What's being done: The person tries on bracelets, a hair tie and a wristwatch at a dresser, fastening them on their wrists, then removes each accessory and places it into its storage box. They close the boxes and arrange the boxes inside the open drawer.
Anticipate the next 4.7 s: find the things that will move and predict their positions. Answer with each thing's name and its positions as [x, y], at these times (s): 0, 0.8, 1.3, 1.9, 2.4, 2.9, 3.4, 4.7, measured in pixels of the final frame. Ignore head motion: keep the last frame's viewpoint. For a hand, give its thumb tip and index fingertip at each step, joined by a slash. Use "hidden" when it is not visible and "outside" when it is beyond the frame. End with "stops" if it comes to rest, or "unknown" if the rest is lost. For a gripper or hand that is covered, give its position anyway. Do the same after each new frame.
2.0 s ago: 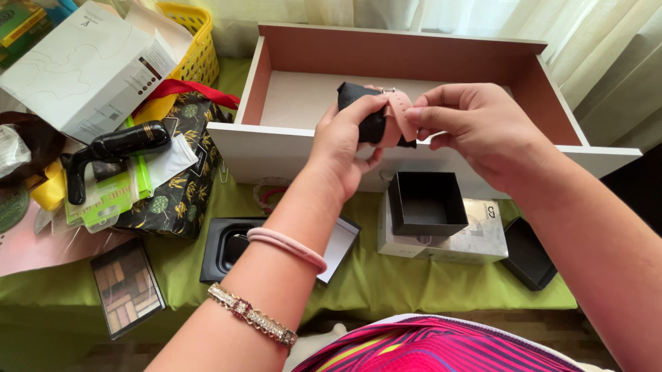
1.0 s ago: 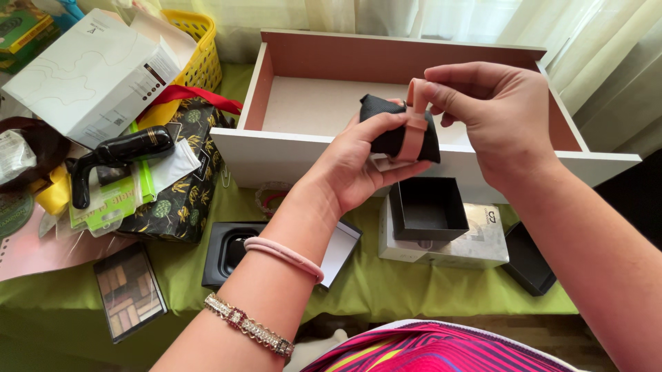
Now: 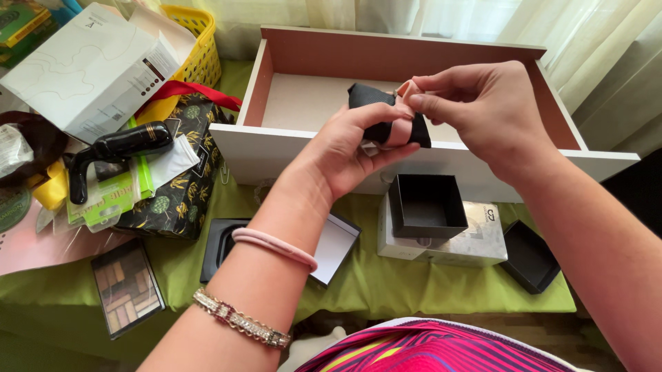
pink wristwatch on black cushion: [393, 118] [389, 118] [386, 116] [421, 89] [421, 116] [446, 159] [446, 188] [424, 207]
pale pink double bangle: [275, 245] [272, 243] [278, 238] [286, 248] [295, 251] [292, 264] [301, 269] [318, 273]
gold jeweled bracelet: [241, 319] [237, 316] [243, 311] [248, 318] [259, 317] [255, 326] [266, 325] [283, 322]
left hand: [399, 110]/[403, 106] [389, 96]/[402, 101] [372, 94]/[396, 102] [407, 83]/[398, 90] [430, 124]/[400, 90] [426, 151]/[414, 138] [422, 231]/[402, 159] [426, 233]/[415, 191]
right hand: [415, 96]/[409, 87] [405, 115]/[404, 106] [410, 116]/[400, 96] [464, 72]/[444, 70] [471, 88]/[432, 98] [472, 137]/[448, 140] [455, 197]/[450, 161] [441, 218]/[441, 195]

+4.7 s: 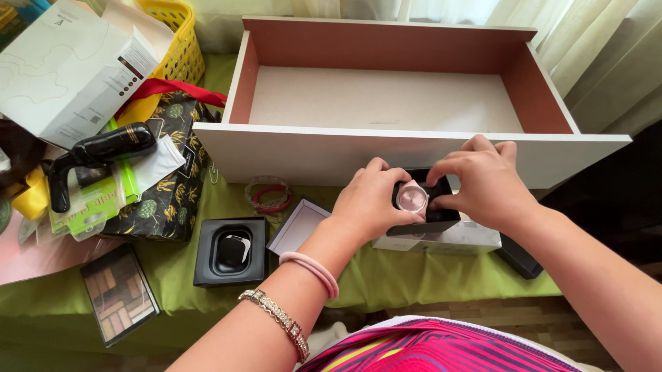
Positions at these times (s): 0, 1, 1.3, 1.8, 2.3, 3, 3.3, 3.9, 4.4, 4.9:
pale pink double bangle: [310, 270] [288, 213] [310, 172] [345, 156] [391, 114] [397, 95] hidden hidden hidden hidden
gold jeweled bracelet: [277, 321] [253, 270] [289, 221] [306, 231] [295, 255] [291, 261] [280, 231] [286, 206] [295, 227] [288, 256]
left hand: [418, 224]/[405, 182] [417, 126]/[417, 142] [436, 92]/[450, 120] [428, 118]/[442, 123] [430, 126]/[438, 124] [429, 112]/[457, 98] [420, 119]/[450, 82] [424, 110]/[450, 70] [424, 96]/[439, 72] [444, 74]/[438, 94]
right hand: [433, 208]/[432, 185] [418, 181]/[413, 174] [343, 207]/[344, 192] [382, 151]/[390, 151] [422, 111]/[429, 117] [425, 102]/[428, 107] [417, 109]/[427, 111] [421, 103]/[428, 105] [422, 88]/[426, 95] [418, 105]/[426, 97]

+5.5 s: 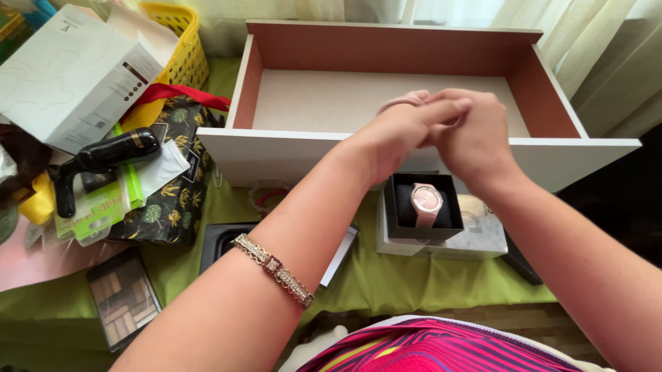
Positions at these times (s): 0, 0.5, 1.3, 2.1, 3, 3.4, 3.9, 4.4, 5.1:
pale pink double bangle: [399, 102] [375, 101] [418, 99] [391, 112] [400, 100] [398, 110] [401, 128] [402, 138] [421, 122]
gold jeweled bracelet: [274, 268] [269, 223] [336, 135] [354, 130] [370, 124] [379, 121] [397, 132] [379, 135] [411, 126]
left hand: [463, 104]/[465, 107] [362, 75]/[390, 69] [410, 84]/[437, 87] [393, 137]/[414, 99] [400, 134]/[433, 88] [408, 116]/[429, 84] [395, 148]/[422, 109] [392, 141]/[414, 129] [424, 105]/[421, 103]
right hand: [426, 123]/[421, 112] [389, 111]/[392, 108] [349, 161]/[355, 160] [375, 149]/[373, 156] [388, 150]/[387, 157] [409, 138]/[400, 134] [412, 142]/[389, 150] [402, 154]/[388, 159] [405, 153]/[402, 114]

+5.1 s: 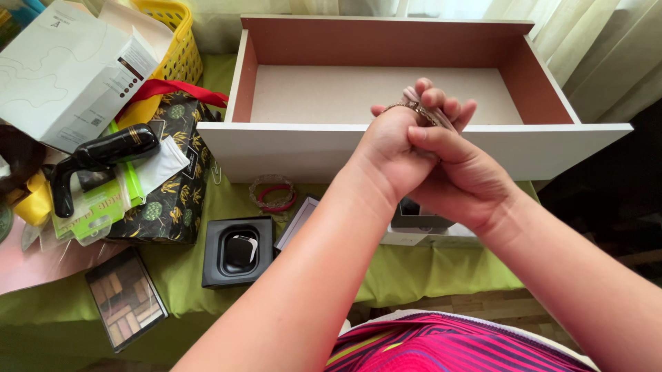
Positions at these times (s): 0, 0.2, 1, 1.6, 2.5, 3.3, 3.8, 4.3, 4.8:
pink wristwatch on black cushion: [430, 193] [430, 193] [434, 192] [447, 171] [370, 183] [360, 188] [333, 203] [323, 228] [321, 229]
pale pink double bangle: [429, 106] [447, 119] [478, 151] [489, 145] [428, 183] [420, 188] [423, 193] stops
gold jeweled bracelet: [419, 112] [419, 123] [474, 141] [483, 135] [429, 175] [422, 177] [430, 189] stops
left hand: [429, 91]/[426, 89] [422, 129]/[427, 113] [413, 206]/[413, 190] [431, 189]/[424, 142] [359, 195]/[350, 157] [351, 202]/[335, 162] [326, 217]/[313, 174] [312, 246]/[319, 202] [287, 195]/[285, 177]
right hand: [417, 137]/[410, 99] [427, 156]/[414, 99] [507, 131]/[487, 135] [511, 130]/[488, 134] [435, 166]/[438, 155] [427, 185]/[428, 168] [442, 163]/[438, 154] [440, 157]/[437, 151] [460, 166]/[454, 155]

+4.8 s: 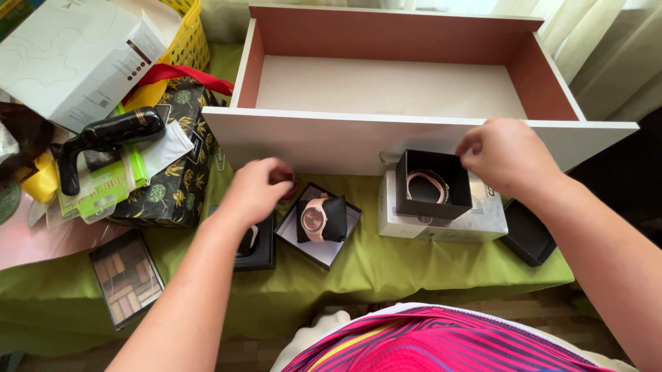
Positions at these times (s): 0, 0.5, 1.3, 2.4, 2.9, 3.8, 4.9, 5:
clear crystal bead bracelet: hidden hidden hidden [422, 146] [433, 182] [423, 191] stops
hot pink hair tie: [283, 181] [283, 181] [283, 181] [283, 181] [283, 181] [283, 181] [425, 154] [432, 161]
left hand: [290, 185]/[288, 168] [280, 179]/[275, 174] [302, 176]/[283, 171] [403, 148]/[403, 130] [421, 184]/[413, 165] [281, 179]/[282, 175] [426, 137]/[416, 138] [425, 146]/[420, 142]
right hand: [464, 161]/[458, 150] [454, 168]/[451, 163] [445, 170]/[443, 165] [439, 141]/[434, 138] [445, 175]/[449, 166] [439, 156]/[438, 150] [447, 151]/[445, 158] [450, 157]/[452, 163]

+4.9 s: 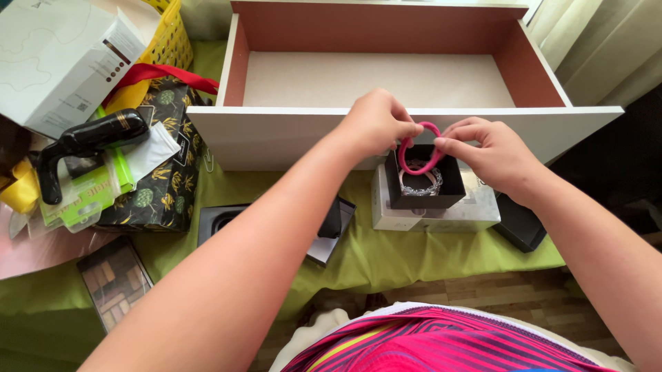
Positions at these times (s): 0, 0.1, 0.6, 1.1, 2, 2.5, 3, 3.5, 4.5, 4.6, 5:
pink wristwatch on black cushion: [331, 219] [331, 219] [331, 219] [331, 219] [326, 199] [445, 148] [435, 164] stops
hot pink hair tie: [420, 149] [426, 156] [424, 174] [430, 182] [430, 182] [430, 182] hidden hidden hidden hidden hidden
black square box lid: [520, 224] [520, 224] [520, 224] [520, 224] [520, 224] [520, 224] [520, 224] [520, 224] [517, 215] [518, 215] [593, 149]
left hand: [419, 131]/[409, 132] [418, 141]/[414, 137] [416, 179]/[409, 159] [406, 155]/[396, 140] [332, 220]/[323, 174] [442, 179]/[458, 114] [427, 189]/[430, 136] [431, 193]/[418, 166] [411, 159]/[415, 148] [413, 158]/[414, 152] [422, 122]/[418, 152]
right hand: [441, 145]/[438, 152] [444, 151]/[446, 157] [439, 172]/[448, 164] [444, 167]/[443, 160] [428, 154]/[426, 149] [455, 140]/[448, 129] [455, 159]/[458, 148] [442, 187]/[442, 161] [499, 236]/[505, 183] [502, 235]/[510, 184] [619, 118]/[560, 127]

